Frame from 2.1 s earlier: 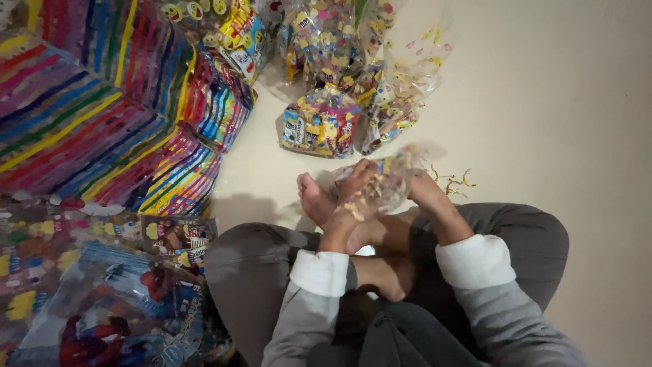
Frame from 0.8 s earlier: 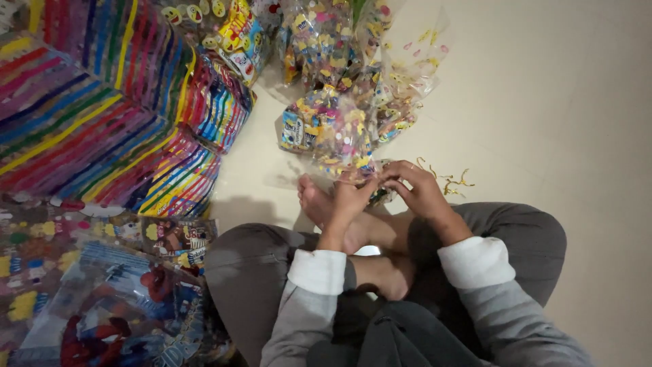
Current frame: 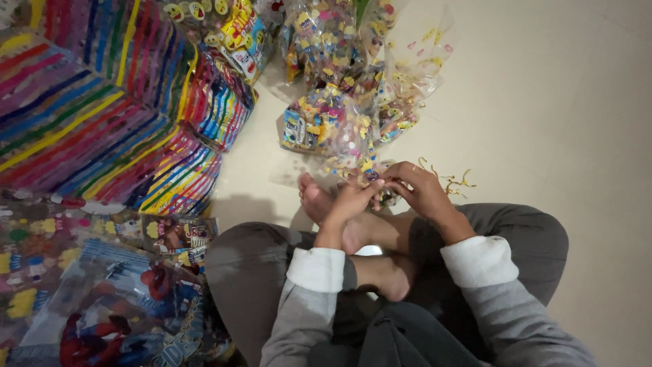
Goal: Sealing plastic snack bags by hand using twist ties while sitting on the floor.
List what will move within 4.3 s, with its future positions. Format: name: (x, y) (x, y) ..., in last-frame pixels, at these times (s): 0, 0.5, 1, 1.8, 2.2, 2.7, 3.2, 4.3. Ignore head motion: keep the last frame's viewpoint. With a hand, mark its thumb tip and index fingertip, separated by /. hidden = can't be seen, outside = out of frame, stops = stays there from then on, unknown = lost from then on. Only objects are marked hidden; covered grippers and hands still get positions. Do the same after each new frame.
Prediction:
clear cupcake-print snack bag: (359, 163) (361, 163) (367, 175) (364, 175) (365, 173) (365, 173) (364, 172) (392, 209)
left hand: (379, 183)/(377, 190) (381, 182)/(376, 190) (297, 165)/(348, 165) (367, 196)/(362, 192) (378, 184)/(370, 169) (380, 183)/(365, 173) (385, 187)/(368, 172) (399, 204)/(405, 202)
right hand: (386, 184)/(386, 180) (386, 183)/(388, 180) (390, 177)/(389, 180) (388, 178)/(387, 171) (386, 173)/(388, 175) (391, 176)/(391, 176) (384, 185)/(388, 179) (400, 186)/(406, 196)

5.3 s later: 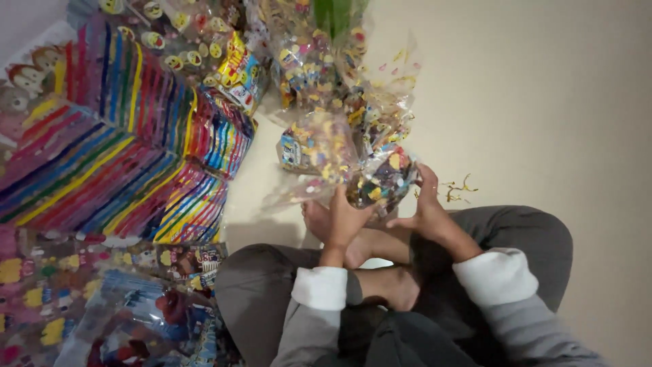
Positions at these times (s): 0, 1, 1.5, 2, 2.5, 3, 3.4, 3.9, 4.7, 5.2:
clear cupcake-print snack bag: (362, 173) (386, 164) (397, 153) (439, 64) (364, 39) (415, 47) stops
clear emoji-print bag with yellow snack packet: (209, 49) (209, 49) (209, 49) (209, 49) (209, 49) (209, 49) (209, 49) (184, 11) outside (302, 97)
left hand: (379, 204)/(357, 189) (380, 213)/(356, 174) (358, 228)/(343, 204) (347, 204)/(347, 207) (347, 200)/(347, 203) (332, 206)/(334, 203) (244, 174)/(235, 171) (216, 72)/(195, 54) outside (264, 104)/(239, 96)
right hand: (388, 227)/(417, 161) (439, 186)/(445, 155) (390, 181)/(437, 156) (423, 113)/(459, 100) (380, 80)/(391, 49) (458, 112)/(458, 98) (476, 171)/(477, 162) (426, 198)/(421, 192) (419, 195)/(415, 192) (390, 211)/(394, 170)

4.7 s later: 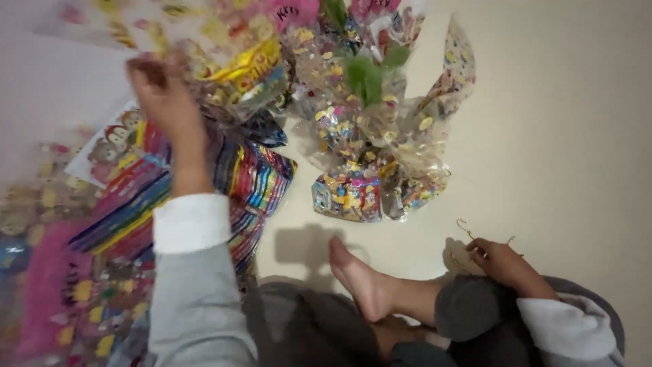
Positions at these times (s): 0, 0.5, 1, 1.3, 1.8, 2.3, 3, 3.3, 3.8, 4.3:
clear emoji-print bag with yellow snack packet: (214, 56) (352, 186) (423, 234) (399, 229) (408, 248) (408, 271) (426, 264) (424, 262) (432, 267) (422, 250)
gold twist tie: hidden hidden hidden hidden hidden hidden (549, 256) (551, 227) (449, 258) (548, 262)
left hand: (174, 60)/(160, 62) (320, 189)/(300, 182) (388, 231)/(373, 224) (393, 256)/(371, 229) (421, 280)/(386, 245) (387, 271)/(383, 254) (407, 264)/(400, 253) (411, 257)/(390, 249) (421, 268)/(373, 240) (444, 258)/(429, 241)
right hand: (475, 256)/(470, 251) (442, 276)/(445, 231) (441, 268)/(448, 237) (454, 238)/(455, 221) (434, 273)/(433, 251) (486, 264)/(472, 240) (566, 263)/(574, 260) (553, 237)/(552, 235) (447, 288)/(439, 277) (516, 286)/(516, 285)

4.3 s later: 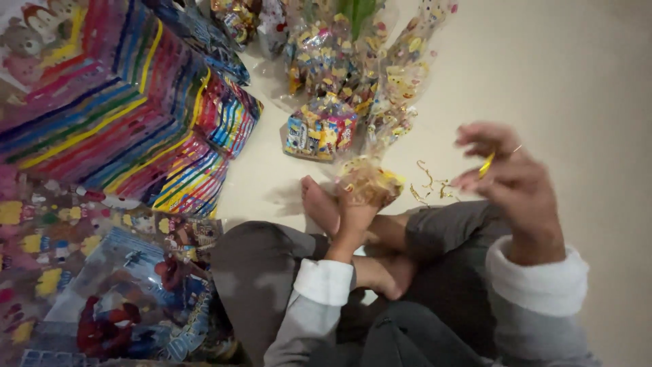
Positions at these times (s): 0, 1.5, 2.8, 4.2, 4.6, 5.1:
clear emoji-print bag with yellow snack packet: (367, 181) (452, 184) (406, 200) (403, 173) (411, 169) (416, 173)
gold twist tie: (486, 165) (446, 141) hidden hidden (409, 195) (397, 194)
left hand: (386, 190)/(374, 175) (393, 187)/(389, 182) (374, 195)/(366, 169) (398, 211)/(382, 169) (396, 195)/(398, 169) (386, 195)/(382, 193)
right hand: (456, 190)/(455, 190) (436, 152)/(433, 157) (395, 203)/(386, 199) (388, 206)/(390, 220) (411, 195)/(419, 211) (407, 190)/(419, 201)

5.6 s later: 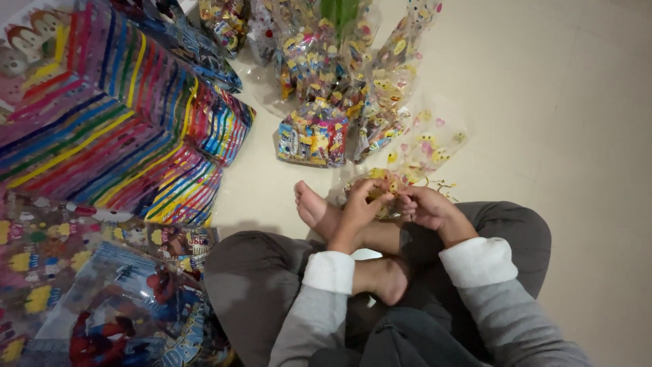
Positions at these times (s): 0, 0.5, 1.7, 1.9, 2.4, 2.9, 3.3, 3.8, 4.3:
clear emoji-print bag with yellow snack packet: (403, 169) (409, 182) (409, 182) (409, 182) (409, 182) (409, 182) (409, 182) (409, 182) (398, 199)
gold twist tie: (395, 194) (386, 201) (373, 204) (369, 214) (379, 203) (377, 206) (381, 216) (373, 227) hidden
left hand: (393, 195)/(385, 188) (389, 195)/(370, 196) (354, 189)/(340, 202) (350, 190)/(342, 203) (366, 204)/(359, 175) (360, 199)/(356, 187) (360, 199)/(352, 200) (356, 208)/(351, 192) (404, 237)/(368, 179)
right hand: (398, 189)/(407, 200) (400, 210)/(404, 214) (388, 212)/(387, 208) (386, 219)/(387, 227) (399, 216)/(398, 222) (397, 223)/(394, 223) (398, 228)/(397, 228) (395, 249)/(393, 247) (395, 219)/(396, 208)

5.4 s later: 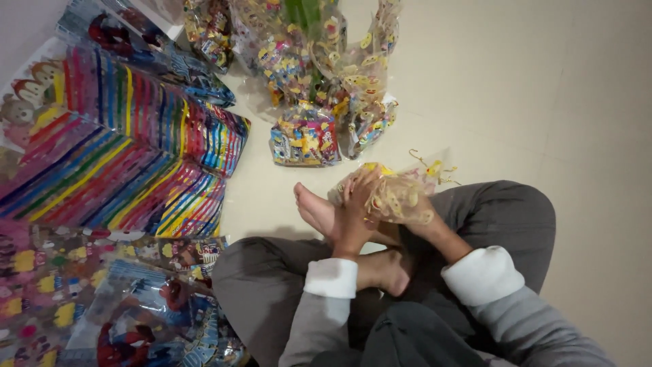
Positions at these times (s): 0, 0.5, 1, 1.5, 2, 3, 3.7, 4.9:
clear emoji-print bag with yellow snack packet: (389, 192) (389, 176) (390, 175) (364, 201) (377, 185) (382, 190) (391, 188) (374, 203)
gold twist tie: hidden (366, 228) (385, 198) (374, 229) (393, 201) (394, 204) hidden hidden
left hand: (306, 187)/(316, 190) (367, 185)/(314, 179) (390, 208)/(378, 196) (337, 198)/(306, 192) (396, 212)/(382, 192) (388, 202)/(386, 200) (373, 205)/(370, 202) (293, 181)/(296, 188)
right hand: (397, 197)/(394, 185) (378, 217)/(376, 208) (389, 192)/(389, 188) (370, 231)/(372, 226) (397, 203)/(399, 201) (399, 199)/(408, 201) (403, 202)/(402, 202) (392, 217)/(391, 215)

